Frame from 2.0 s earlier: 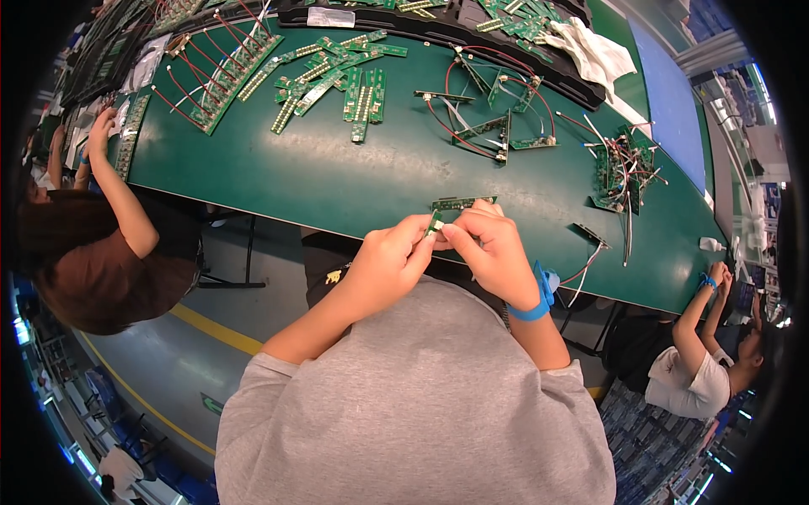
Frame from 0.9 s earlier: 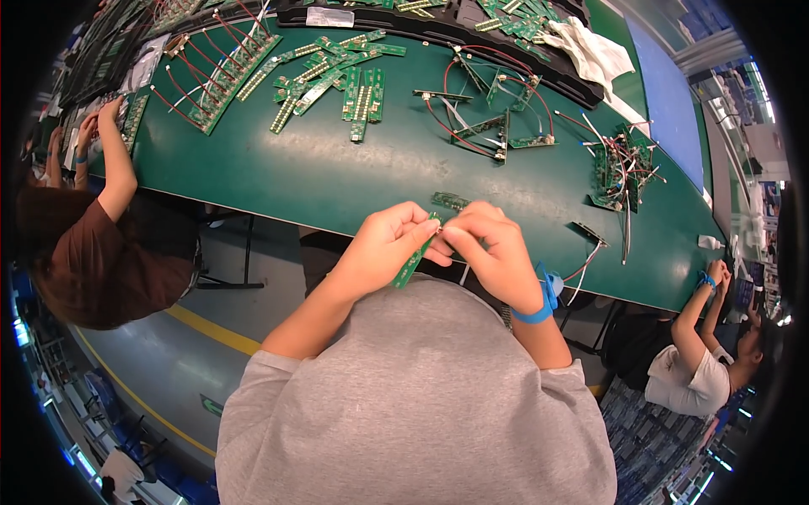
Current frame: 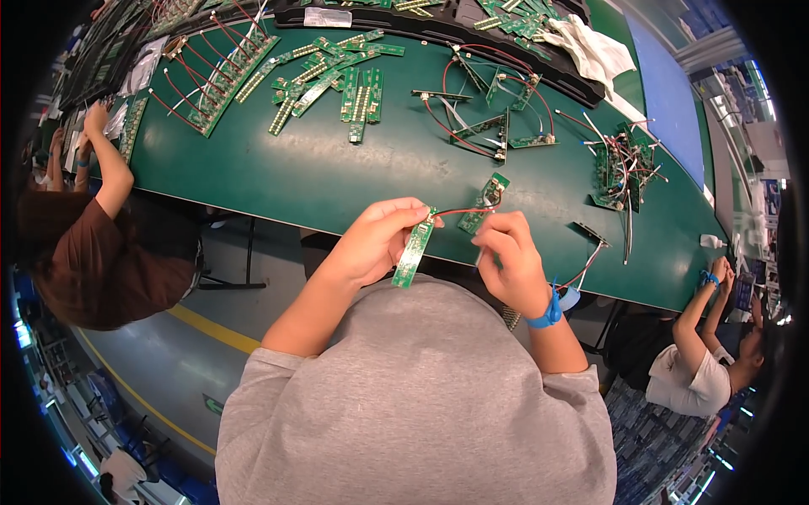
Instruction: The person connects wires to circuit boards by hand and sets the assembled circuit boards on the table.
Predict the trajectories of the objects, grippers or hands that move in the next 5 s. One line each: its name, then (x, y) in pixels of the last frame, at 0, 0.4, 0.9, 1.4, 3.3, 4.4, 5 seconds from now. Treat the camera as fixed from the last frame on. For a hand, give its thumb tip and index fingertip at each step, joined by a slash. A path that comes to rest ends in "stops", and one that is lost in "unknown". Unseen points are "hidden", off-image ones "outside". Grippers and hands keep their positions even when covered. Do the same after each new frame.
green circuit board: (415, 249) (419, 250) (449, 238) (448, 232) (445, 237) (457, 229) (474, 114)
circuit board with wires: (484, 205) (473, 208) (474, 198) (472, 187) (465, 191) (470, 182) (507, 81)
left hand: (422, 203)/(432, 219) (421, 207)/(431, 219) (427, 220)/(431, 214) (435, 231)/(431, 219) (432, 238)/(426, 225) (463, 230)/(446, 213) (402, 162)/(398, 149)
right hand: (483, 247)/(477, 237) (487, 235)/(484, 225) (466, 235)/(467, 240) (470, 234)/(478, 237) unknown

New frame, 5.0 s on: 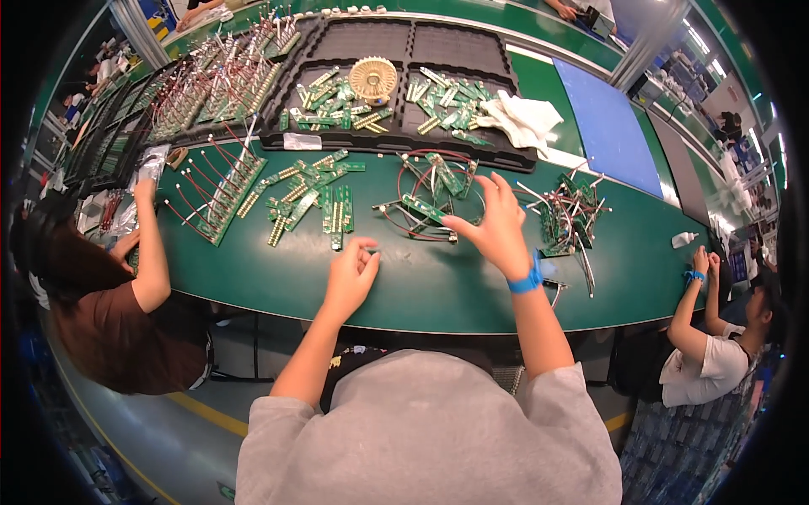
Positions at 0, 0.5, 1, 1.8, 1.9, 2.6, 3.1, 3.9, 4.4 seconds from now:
bunch of wired circuit board assemblies: (427, 197) (419, 210) (410, 220) (483, 227) (473, 239) (459, 281) (660, 253) (629, 234) (629, 234)
circuit board with wires: (551, 284) (551, 284) (551, 284) (551, 284) (551, 284) (551, 284) (551, 284) (551, 284) (503, 263)
left hand: (376, 258)/(372, 247) (381, 263)/(379, 261) (382, 262)/(379, 260) (415, 255)/(416, 238) (414, 256)/(414, 244) (411, 327)/(431, 316) (391, 315)/(413, 254) (338, 221)/(312, 221) (334, 230)/(317, 232)
right hand: (447, 221)/(483, 179) (406, 226)/(427, 158) (421, 219)/(413, 181) (501, 224)/(487, 186) (480, 227)/(457, 212) (486, 283)/(432, 263) (676, 256)/(659, 208) (610, 267)/(610, 238) (536, 266)/(530, 261)

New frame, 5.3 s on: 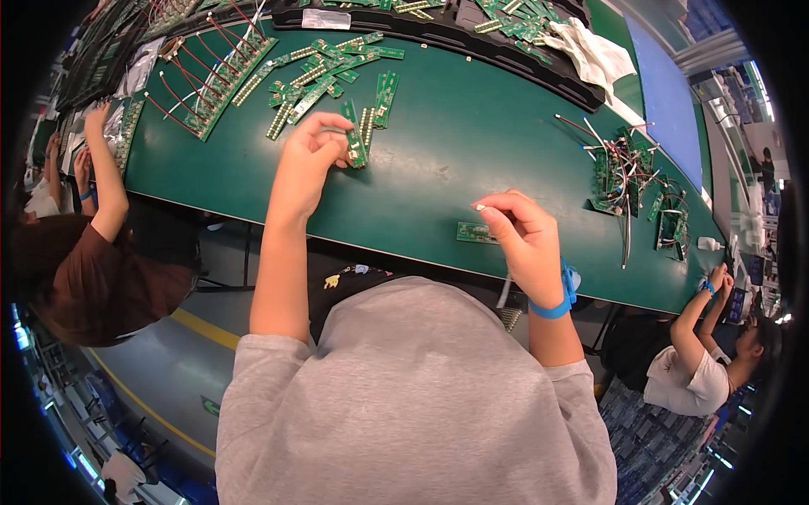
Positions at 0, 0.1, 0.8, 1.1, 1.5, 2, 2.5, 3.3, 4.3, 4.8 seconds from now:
circuit board with wires: (478, 234) (473, 232) hidden hidden hidden hidden (475, 238) (485, 239) (496, 219) (495, 219)
green circuit board: (354, 135) (374, 156) (443, 232) (449, 229) (452, 229) (444, 234) (424, 257) (440, 250) (463, 245) (462, 246)
left hand: (343, 139)/(353, 137) (361, 160)/(377, 151) (434, 224)/(453, 225) (443, 233)/(464, 213) (447, 237)/(461, 205) (438, 247)/(453, 215) (444, 221)/(448, 232) (429, 214)/(435, 220) (451, 245)/(447, 230) unknown
right hand: (484, 211)/(479, 206) (483, 214)/(478, 209) (462, 240)/(463, 238) (463, 239)/(460, 239) (465, 239)/(466, 242) (457, 235)/(465, 243) (495, 234)/(488, 227) (497, 254)/(496, 249) (486, 247)/(495, 254) (486, 246)/(494, 256)

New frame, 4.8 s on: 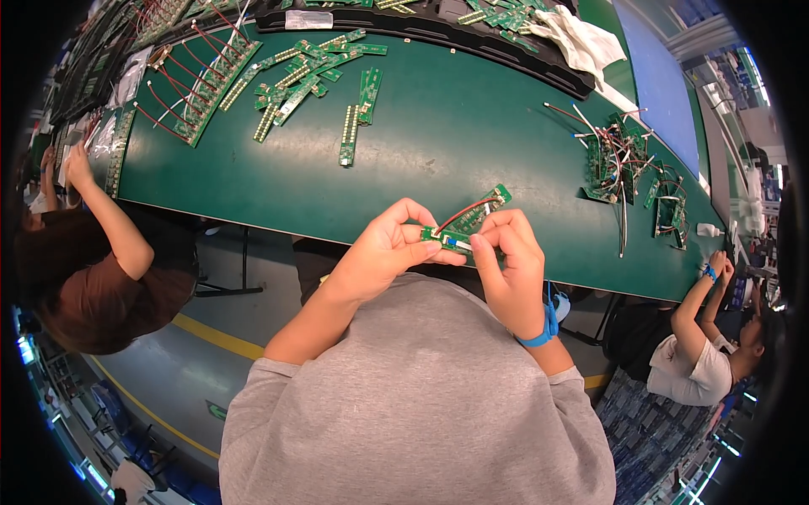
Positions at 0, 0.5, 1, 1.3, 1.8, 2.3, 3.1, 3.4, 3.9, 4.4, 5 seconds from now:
circuit board with wires: (482, 211) (481, 211) (480, 213) (480, 210) (495, 177) stops
green circuit board: (450, 240) (450, 240) (450, 243) (442, 237) (440, 168) stops
green circuit board: (348, 136) (348, 136) (348, 136) (348, 136) (348, 136) (341, 133) (455, 226) (447, 223) (437, 212) (450, 221) (464, 234)
circuit board with wires: hidden hidden hidden (599, 195) (599, 195) (575, 218) (478, 260) (473, 267) (475, 267) (478, 252) (468, 256)

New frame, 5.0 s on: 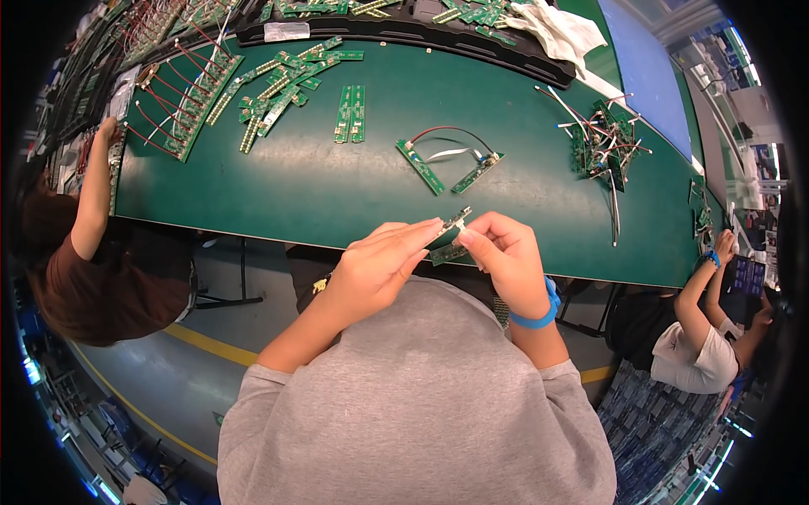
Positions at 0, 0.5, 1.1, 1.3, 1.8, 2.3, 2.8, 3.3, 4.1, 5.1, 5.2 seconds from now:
green circuit board: (442, 231) (435, 248) (420, 248) (420, 241) (418, 268) (410, 260) (426, 237) (427, 239) (429, 242) (452, 202) (434, 158)
circuit board with wires: (449, 252) (442, 262) (438, 267) (435, 272) (446, 273) (448, 276) (451, 275) (451, 276) (453, 278) (486, 236) (490, 186)
left hand: (423, 250)/(439, 221) (423, 267)/(440, 236) (415, 257)/(439, 215) (419, 253)/(438, 208) (411, 245)/(422, 218) (408, 234)/(418, 219) (411, 227)/(413, 212) (414, 232)/(413, 216) (416, 236)/(417, 221) (446, 200)/(437, 181) (443, 166)/(428, 129)
right hand: (463, 233)/(461, 239) (464, 238)/(462, 249) (436, 246)/(435, 252) (443, 246)/(432, 245) (455, 245)/(439, 244) (445, 246)/(440, 248) (447, 246)/(446, 251) (446, 245)/(446, 252) (446, 248)/(448, 254) (487, 227)/(491, 209) (538, 206)/(550, 187)

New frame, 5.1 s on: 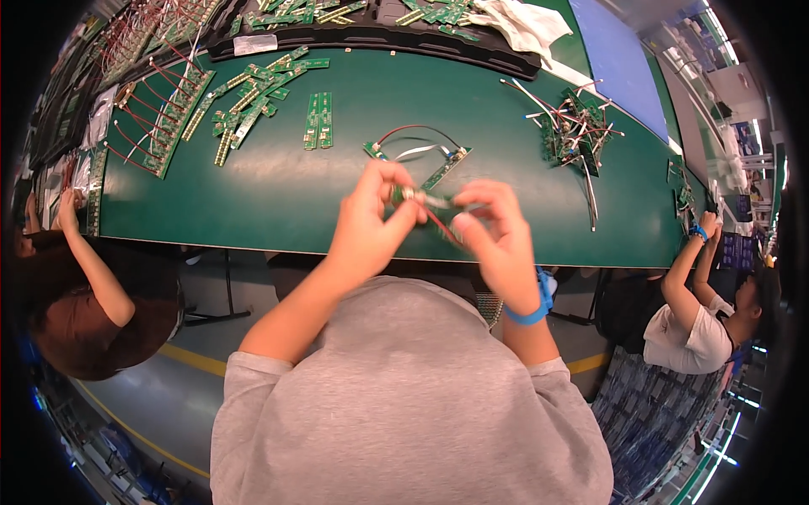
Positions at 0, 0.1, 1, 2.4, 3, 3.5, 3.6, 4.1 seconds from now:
green circuit board: (420, 198) (400, 156) (389, 130) stops
circuit board with wires: (458, 230) (459, 181) (438, 156) stops
green circuit board: (312, 121) (312, 121) (292, 125) (394, 213) (409, 218) (396, 222) (391, 242) (384, 229)
circuit board with wires: hidden hidden (571, 171) (469, 203) (458, 200) (460, 202) (460, 202) (456, 233)
left hand: (416, 198)/(406, 179) (411, 164)/(395, 130) (287, 138)/(279, 135) (399, 221)/(394, 213) (407, 236)/(401, 220) (396, 232)/(389, 232) (399, 229)/(393, 234) (380, 199)/(402, 221)
right hand: (458, 221)/(462, 203) (510, 196)/(520, 177) (639, 200)/(639, 193) (411, 222)/(411, 215) (417, 220)/(419, 225) (406, 218)/(409, 225) (408, 217)/(410, 227) (495, 252)/(489, 226)

